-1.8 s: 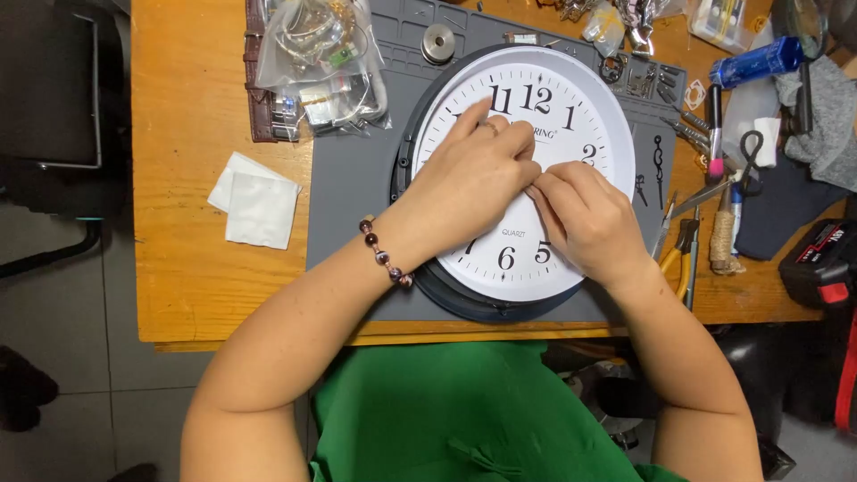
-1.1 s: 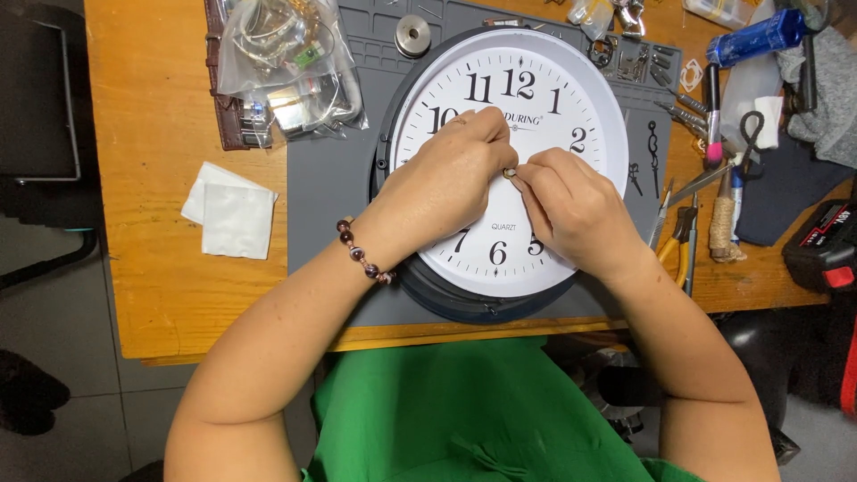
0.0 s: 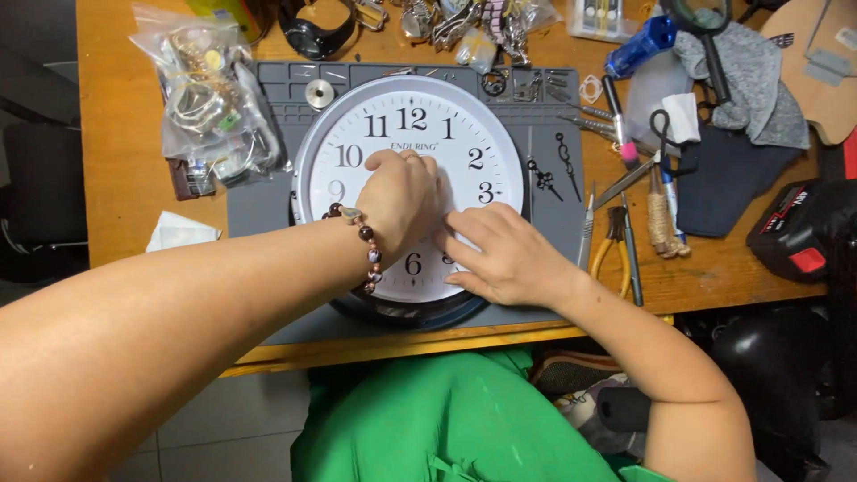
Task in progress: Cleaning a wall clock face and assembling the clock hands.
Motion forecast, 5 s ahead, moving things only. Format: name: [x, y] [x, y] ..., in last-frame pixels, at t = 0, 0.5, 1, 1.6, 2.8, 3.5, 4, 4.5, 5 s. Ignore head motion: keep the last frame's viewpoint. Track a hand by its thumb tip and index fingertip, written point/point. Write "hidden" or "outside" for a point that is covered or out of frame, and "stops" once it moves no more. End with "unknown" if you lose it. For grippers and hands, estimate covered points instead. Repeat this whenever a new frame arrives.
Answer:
yellow-handled pliers: [615, 249] [615, 249] [615, 249] [615, 249] [623, 238] [588, 302] [475, 180] [446, 166] [445, 168]
left hand: [418, 209]/[419, 184] [418, 195]/[404, 193] [412, 195]/[395, 199] [410, 194]/[397, 192] [263, 97]/[277, 88] [462, 255]/[506, 260] [444, 214]/[454, 180] [404, 164]/[412, 120] [395, 163]/[411, 154]
right hand: [442, 281]/[439, 239] [460, 273]/[448, 235] [457, 270]/[461, 241] [460, 277]/[451, 240] [610, 267]/[626, 277] [584, 307]/[561, 313] [482, 171]/[472, 141] [480, 141]/[475, 127] [477, 151]/[476, 137]

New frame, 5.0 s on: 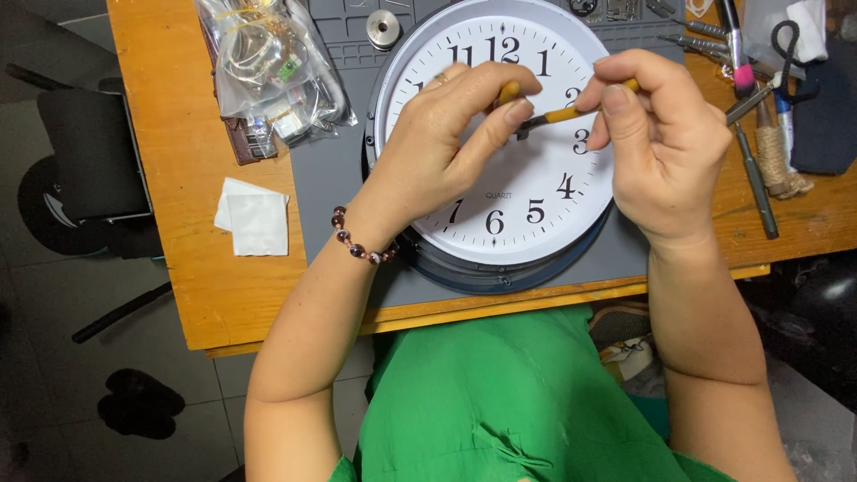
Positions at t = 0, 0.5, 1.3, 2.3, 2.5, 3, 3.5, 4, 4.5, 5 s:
yellow-handled pliers: [544, 111] [512, 152] [523, 108] [521, 116] [516, 121] [519, 132] [523, 135] stops
left hand: [520, 107]/[533, 95] [425, 60]/[439, 134] [497, 112]/[504, 95] [490, 133]/[505, 118] [488, 141]/[507, 121] [484, 153]/[499, 136] [471, 153]/[496, 138] [479, 148]/[487, 135] [473, 147]/[487, 146] [487, 151]/[492, 141]
right hand: [614, 85]/[606, 67] [613, 84]/[574, 145] [621, 45]/[575, 93] [614, 65]/[561, 114] [606, 77]/[562, 121] [606, 94]/[551, 129] [604, 106]/[548, 134] [601, 92]/[553, 128] [600, 91]/[560, 129] [602, 87]/[554, 123]

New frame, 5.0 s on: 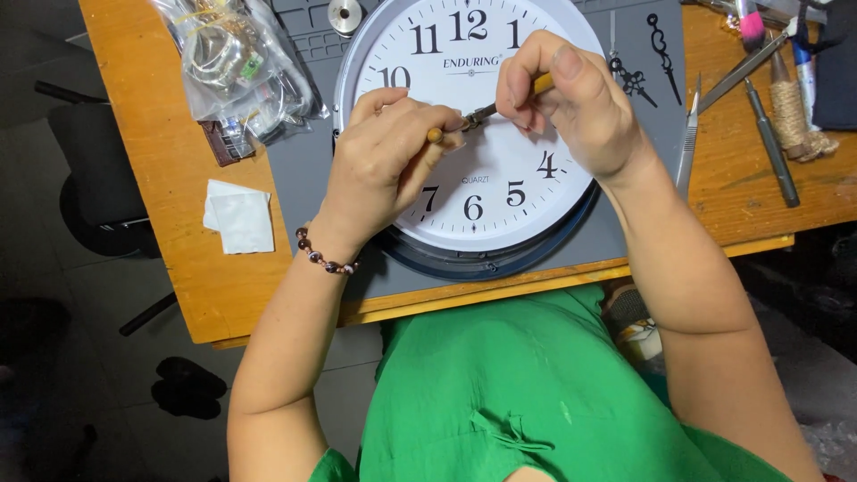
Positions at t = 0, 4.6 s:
left hand: [447, 135]/[452, 124] [343, 118]/[364, 87]
right hand: [558, 56]/[521, 99] [461, 75]/[526, 34]

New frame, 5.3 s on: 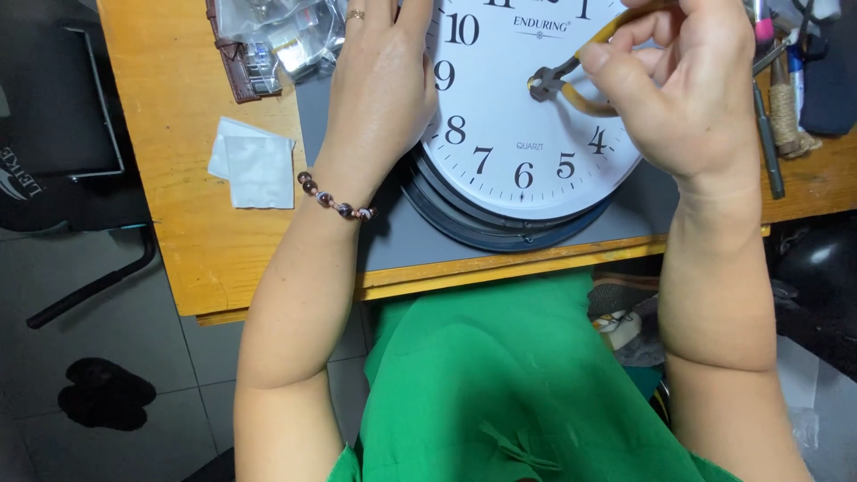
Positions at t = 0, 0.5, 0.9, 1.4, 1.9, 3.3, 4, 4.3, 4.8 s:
white wall clock face: [534, 83] [534, 83] [534, 83] [534, 83] [534, 83] [542, 11] outside outside outside
yellow-handled pliers: [576, 72] [809, 80] [776, 143] [800, 115] [764, 146] stops
pink-tipped brush: [762, 20] [762, 20] [762, 20] [762, 20] [762, 20] outside outside outside outside
left hand: [400, 53]/outside [410, 50]/outside [543, 76]/[545, 81] [537, 93]/[536, 88] [537, 102]/[529, 91] outside outside outside outside
right hand: [597, 47]/outside [856, 104]/[819, 126] [745, 178]/[761, 164] [738, 164]/[778, 134] [593, 209]/[594, 191] outside outside outside outside

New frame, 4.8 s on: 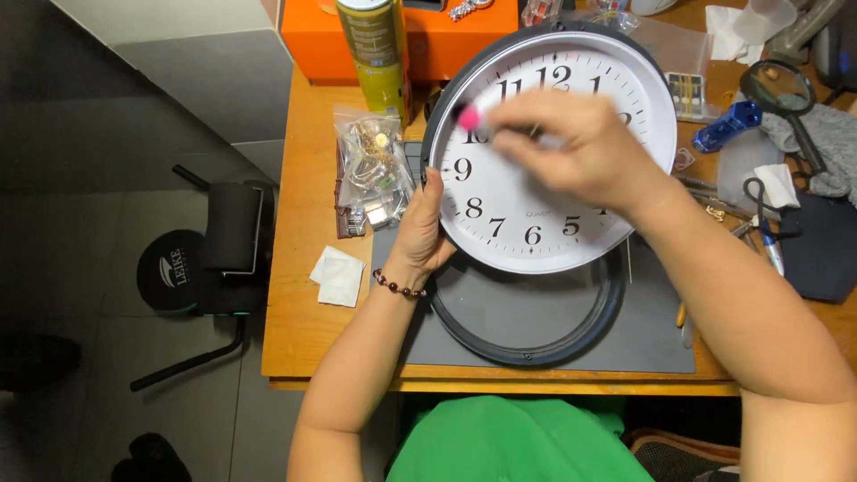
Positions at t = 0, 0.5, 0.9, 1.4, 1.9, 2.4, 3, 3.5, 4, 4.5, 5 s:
white wall clock face: [549, 151] [525, 137] [535, 146] [534, 162] [535, 145] [558, 163] [547, 158] [544, 152] [562, 162] [552, 157] [542, 151]
pink-tipped brush: [516, 127] [593, 223] [571, 212] [592, 125] [593, 143] [549, 209] [583, 133] [611, 57] [512, 137] [480, 247] [502, 247]
left hand: [433, 170]/[476, 152] [418, 157]/[451, 135] [425, 161]/[462, 145] [427, 171]/[466, 155] [419, 164]/[462, 144] [445, 176]/[484, 166] [433, 172]/[471, 152] [435, 161]/[467, 146] [436, 182]/[478, 163] [427, 174]/[472, 154] [422, 161]/[467, 148]
right hand: [496, 143]/[481, 126] [583, 241]/[579, 210] [564, 225]/[565, 207] [589, 116]/[629, 145] [585, 152]/[588, 143] [539, 224]/[539, 214] [577, 138]/[585, 131] [596, 59]/[611, 65] [507, 144]/[506, 129] [467, 260]/[491, 254] [498, 254]/[490, 255]

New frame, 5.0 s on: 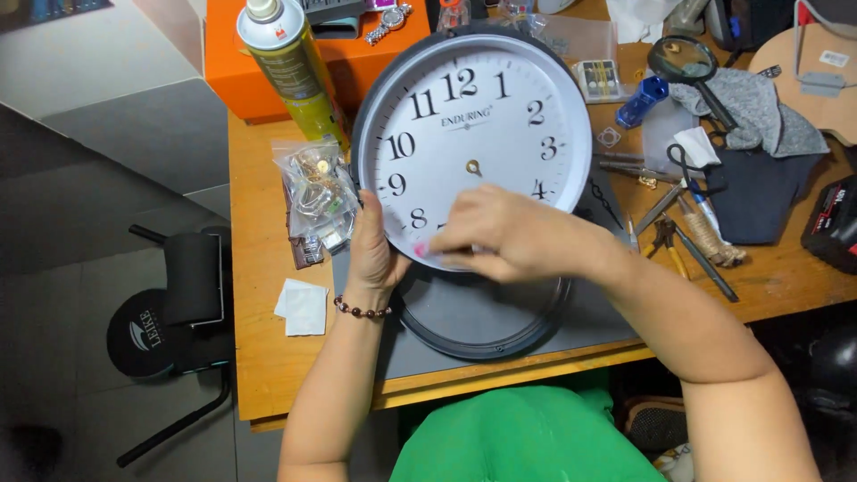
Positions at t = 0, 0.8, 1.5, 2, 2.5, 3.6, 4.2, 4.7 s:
white wall clock face: [473, 153] [474, 150] [491, 159] [490, 154] [155, 309] [165, 296] [566, 176] [548, 163]
pink-tipped brush: [449, 249] [534, 158] [551, 181] [530, 180] [615, 147] hidden [640, 68] [473, 253]
left hand: [362, 181]/[404, 161] [368, 178]/[404, 156] [394, 187]/[424, 167] [405, 213]/[398, 187] [137, 409]/[137, 350] [151, 391]/[138, 337] [453, 187]/[467, 166] [412, 179]/[450, 166]
right hand: [445, 257]/[440, 259] [526, 146]/[534, 150] [549, 174]/[547, 169] [541, 167]/[544, 154] [621, 161]/[628, 147] unknown

